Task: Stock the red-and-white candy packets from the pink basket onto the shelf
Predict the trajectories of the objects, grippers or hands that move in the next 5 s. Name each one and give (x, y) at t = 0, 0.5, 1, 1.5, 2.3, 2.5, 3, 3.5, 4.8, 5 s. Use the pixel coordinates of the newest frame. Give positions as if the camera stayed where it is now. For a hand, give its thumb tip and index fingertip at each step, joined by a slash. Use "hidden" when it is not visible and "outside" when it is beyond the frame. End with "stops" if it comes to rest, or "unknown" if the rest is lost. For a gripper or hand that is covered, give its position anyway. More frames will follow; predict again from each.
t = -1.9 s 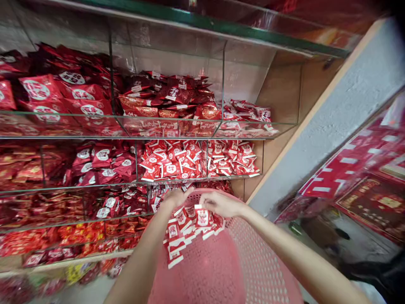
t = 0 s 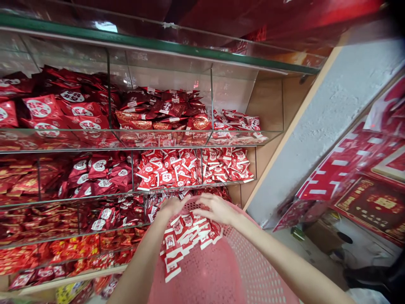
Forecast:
red-and-white candy packet: hidden (208, 176) (210, 200) (213, 216) (212, 217) (212, 216) (214, 218) (215, 218) hidden hidden
red-and-white candy packet: hidden hidden hidden hidden hidden hidden hidden (243, 174) (191, 211) (189, 214)
right hand: (197, 212)/(196, 207) (206, 179)/(207, 184) (221, 199)/(221, 204) (218, 213)/(222, 219) (222, 221)/(225, 225) (220, 220)/(221, 226) (225, 200)/(228, 208) (238, 176)/(247, 173) (192, 216)/(195, 206) (188, 218)/(190, 204)

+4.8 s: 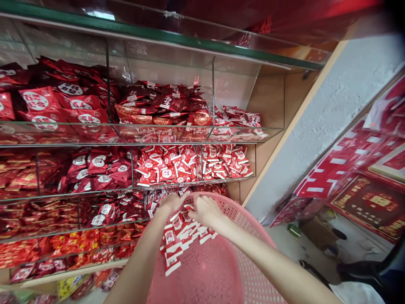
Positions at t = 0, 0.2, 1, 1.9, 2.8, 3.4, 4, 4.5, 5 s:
red-and-white candy packet: hidden hidden (240, 155) (207, 205) (185, 266) (184, 262) stops
red-and-white candy packet: hidden hidden hidden hidden hidden hidden (251, 161) (204, 239) (196, 257)
right hand: (191, 211)/(194, 202) (187, 213)/(189, 200) (238, 155)/(242, 153) (213, 211)/(213, 204) (184, 265)/(187, 258) (222, 183)/(224, 186) (254, 165)/(253, 170) (210, 225)/(212, 235) (202, 248)/(198, 243)

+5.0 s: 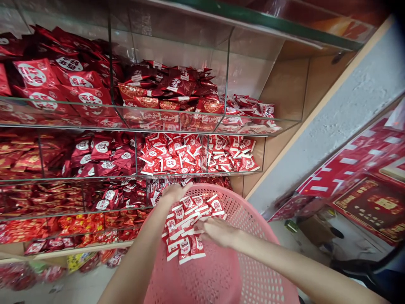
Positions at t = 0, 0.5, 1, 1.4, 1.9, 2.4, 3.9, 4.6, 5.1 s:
red-and-white candy packet: hidden hidden hidden (245, 161) (244, 164) (244, 164) (208, 237) stops
right hand: (203, 237)/(199, 232) (202, 251)/(189, 236) (238, 166)/(245, 164) (243, 162)/(249, 159) (240, 163)/(249, 158) (243, 169)/(249, 165) (239, 165)/(242, 163) (237, 165)/(243, 155) (241, 156)/(244, 158)

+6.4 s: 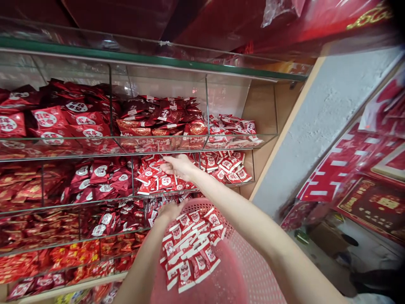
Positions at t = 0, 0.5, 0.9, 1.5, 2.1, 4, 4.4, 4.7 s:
pink perforated plastic basket: (214, 265) (216, 268) (217, 270) (216, 275) (217, 274) (218, 273) stops
red-and-white candy packet: hidden hidden (233, 178) (237, 167) (221, 257) (225, 253) (228, 254) (228, 254)
right hand: (164, 158)/(163, 163) (219, 168)/(218, 163) (227, 177)/(234, 174) (241, 166)/(240, 167) (213, 258)/(212, 250) (234, 277)/(222, 264) (231, 198)/(233, 202) (244, 172)/(244, 171)

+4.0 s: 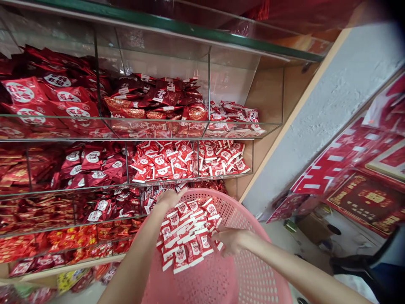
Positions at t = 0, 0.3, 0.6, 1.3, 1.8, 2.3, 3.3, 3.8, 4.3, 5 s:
red-and-white candy packet: hidden hidden (237, 162) (237, 161) (241, 181) (229, 235) (225, 230) (226, 231) (227, 231) hidden
red-and-white candy packet: hidden hidden hidden hidden hidden hidden hidden hidden (217, 168) (217, 232)
right hand: (226, 261)/(215, 249) (227, 188)/(229, 192) (242, 163)/(242, 162) (241, 162)/(239, 159) (240, 185)/(236, 177) (231, 236)/(225, 231) (227, 238)/(219, 229) (224, 173)/(220, 173) (219, 171)/(219, 168) (215, 222)/(222, 224)

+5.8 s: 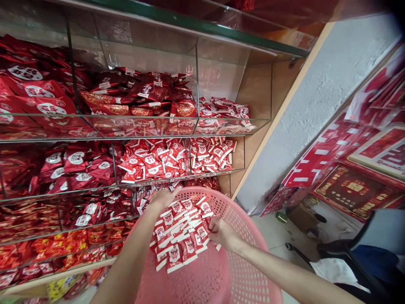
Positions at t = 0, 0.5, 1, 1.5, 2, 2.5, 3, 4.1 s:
red-and-white candy packet: hidden hidden hidden (223, 153) (226, 155) (221, 155) (206, 193) (190, 231)
right hand: (211, 237)/(211, 231) (209, 225)/(213, 224) (225, 152)/(225, 147) (220, 151)/(227, 146) (224, 153)/(228, 151) (226, 160)/(227, 158) (211, 199)/(207, 189) (183, 243)/(190, 238)

